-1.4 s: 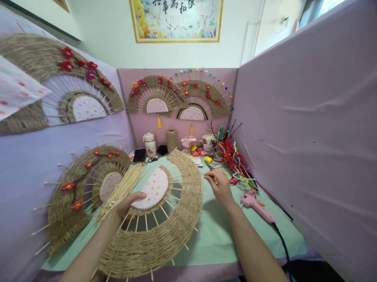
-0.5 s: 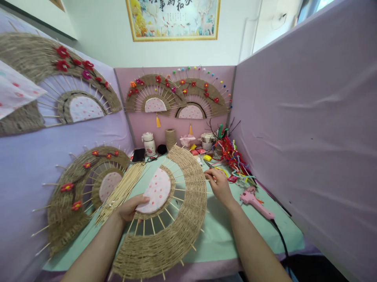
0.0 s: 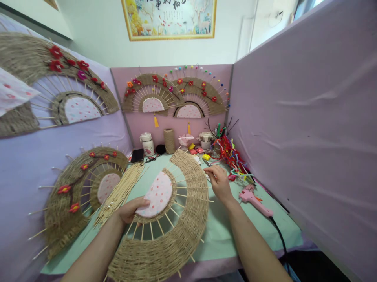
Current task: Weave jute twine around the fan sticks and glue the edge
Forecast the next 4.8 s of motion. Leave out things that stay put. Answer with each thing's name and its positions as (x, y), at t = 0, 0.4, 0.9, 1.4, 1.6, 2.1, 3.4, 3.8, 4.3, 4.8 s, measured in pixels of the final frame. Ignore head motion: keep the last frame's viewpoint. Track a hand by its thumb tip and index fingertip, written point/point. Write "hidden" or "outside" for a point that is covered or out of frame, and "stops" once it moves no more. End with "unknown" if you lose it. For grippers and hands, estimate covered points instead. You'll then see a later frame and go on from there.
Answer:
woven jute fan with pink dotted center: (168, 213) (169, 216) (170, 219) (170, 215) (171, 215) (172, 218) (175, 222) (175, 222) (178, 217) (180, 225)
jute twine strand: (205, 172) (206, 173) (205, 173) (204, 172) (203, 170) (199, 164) (201, 164) (201, 164) (200, 165) (198, 169)
left hand: (150, 203)/(156, 205) (149, 207)/(154, 212) (147, 213)/(155, 217) (147, 210)/(155, 214) (148, 211)/(157, 211) (149, 211)/(158, 213) (151, 215)/(159, 218) (152, 216)/(161, 219) (155, 212)/(162, 213) (177, 185)/(181, 180)
right hand: (207, 171)/(204, 172) (207, 172)/(206, 174) (206, 172)/(205, 173) (204, 173)/(201, 176) (202, 171)/(199, 173) (200, 165)/(198, 167) (202, 165)/(201, 165) (202, 165)/(201, 165) (198, 170)/(198, 171) (195, 178)/(194, 175)

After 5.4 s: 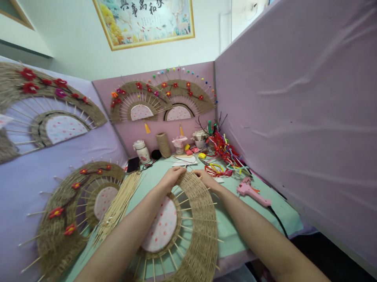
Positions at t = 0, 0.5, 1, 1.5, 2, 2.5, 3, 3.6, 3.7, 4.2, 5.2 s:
woven jute fan with pink dotted center: (180, 233) (183, 231) (184, 230) (184, 229) (183, 229) (184, 228) (183, 228) (182, 225) (181, 225) (181, 225) (178, 228)
jute twine strand: (193, 172) (192, 169) (194, 166) (190, 163) (187, 164) (186, 160) (194, 165) (194, 168) (195, 168) (193, 171) (198, 175)
left hand: (189, 168)/(187, 172) (192, 168)/(190, 171) (193, 167)/(194, 171) (190, 168)/(195, 172) (191, 168)/(197, 168) (190, 168)/(195, 168) (190, 168)/(193, 167) (190, 165)/(188, 171) (189, 165)/(187, 171) (187, 164)/(187, 170) (189, 171)/(184, 174)
right hand: (191, 181)/(190, 181) (189, 173)/(189, 176) (190, 166)/(191, 172) (187, 166)/(187, 171) (186, 167)/(186, 167) (188, 162)/(184, 160) (194, 163)/(193, 168) (196, 163)/(193, 171) (195, 163)/(194, 172) (193, 169)/(199, 176) (199, 170)/(200, 176)

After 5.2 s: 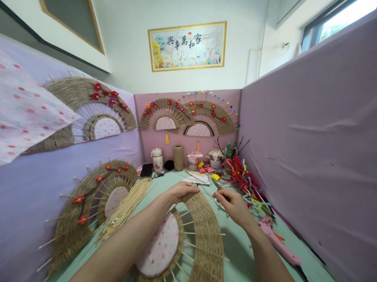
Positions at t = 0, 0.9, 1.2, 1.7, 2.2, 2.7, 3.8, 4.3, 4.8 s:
woven jute fan with pink dotted center: (181, 252) (182, 257) (180, 257) (178, 244) (173, 240) (175, 236) (176, 229) (178, 229) (177, 225)
jute twine strand: (212, 197) (214, 207) (213, 204) (213, 197) (207, 200) stops
left hand: (203, 190)/(197, 192) (196, 192)/(201, 195) (171, 228)/(180, 222) (166, 220)/(171, 215) (164, 218)/(168, 212) (164, 214)/(167, 210) (163, 209)/(165, 204) (163, 208)/(165, 204) (162, 205)/(163, 200)
right hand: (215, 192)/(214, 199) (213, 204)/(217, 214) (211, 204)/(215, 214) (212, 197)/(209, 196) (207, 200)/(204, 202) (209, 198)/(207, 200) stops

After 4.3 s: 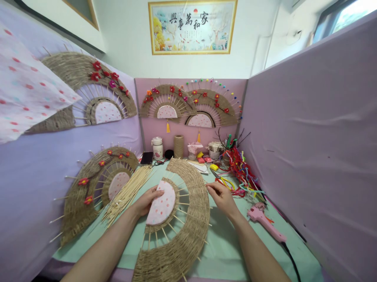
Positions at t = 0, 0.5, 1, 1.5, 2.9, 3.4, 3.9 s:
woven jute fan with pink dotted center: (178, 211) (177, 208) (177, 206) (177, 203) (176, 193) (175, 191) (173, 185)
left hand: (165, 193)/(166, 189) (164, 189)/(165, 186) (163, 189)/(164, 185) (161, 187)/(162, 183) (159, 184)/(160, 180) (158, 183)/(158, 179) (156, 181)/(155, 177)

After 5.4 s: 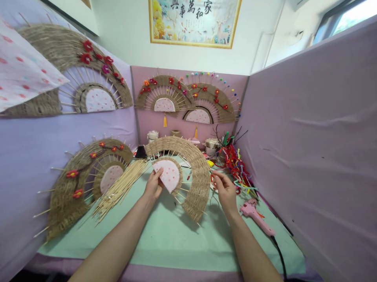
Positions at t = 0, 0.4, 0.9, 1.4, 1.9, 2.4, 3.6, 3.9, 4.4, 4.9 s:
woven jute fan with pink dotted center: (178, 168) (177, 167) (175, 166) (173, 164) (170, 161) (165, 159) (165, 157) (162, 156) (156, 156) (159, 157)
jute twine strand: (213, 174) (212, 177) (209, 178) (207, 178) (204, 181) (203, 184) (207, 180) (204, 182) (201, 185) (201, 185)
left hand: (164, 169)/(162, 166) (162, 169)/(161, 166) (160, 169)/(159, 166) (159, 168)/(157, 166) (157, 167)/(154, 164) (153, 166)/(150, 164) (165, 172)/(169, 167) (162, 169)/(167, 165) (159, 168)/(160, 164) (160, 169)/(161, 165)
right hand: (216, 177)/(213, 172) (214, 177)/(210, 175) (211, 179)/(207, 179) (209, 180)/(206, 181) (206, 183)/(204, 185) (205, 184)/(203, 188) (207, 183)/(201, 180) (205, 183)/(200, 182) (203, 186)/(203, 191) (202, 185)/(202, 189)

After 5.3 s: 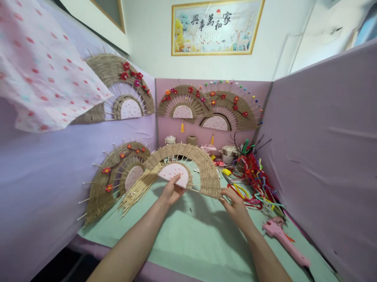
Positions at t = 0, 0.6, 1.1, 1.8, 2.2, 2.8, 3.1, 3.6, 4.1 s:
woven jute fan with pink dotted center: (180, 164) (180, 162) (179, 163) (181, 164) (181, 164) (180, 164) (179, 163) (179, 164) (190, 186)
jute twine strand: (221, 196) (222, 198) (220, 196) (211, 198) (211, 197) (212, 196) (211, 197) (215, 197) (225, 220)
left hand: (180, 175)/(181, 172) (181, 175)/(181, 173) (181, 175)/(180, 173) (183, 176)/(181, 173) (183, 176)/(181, 173) (183, 176)/(181, 172) (181, 175)/(179, 171) (180, 175)/(180, 170) (185, 191)/(187, 188)
right hand: (219, 196)/(216, 195) (220, 197)/(216, 197) (218, 197)/(212, 189) (217, 193)/(212, 198) (217, 191)/(213, 197) (220, 188)/(214, 196) (217, 192)/(214, 198) (216, 198)/(216, 206) (218, 217)/(211, 215)

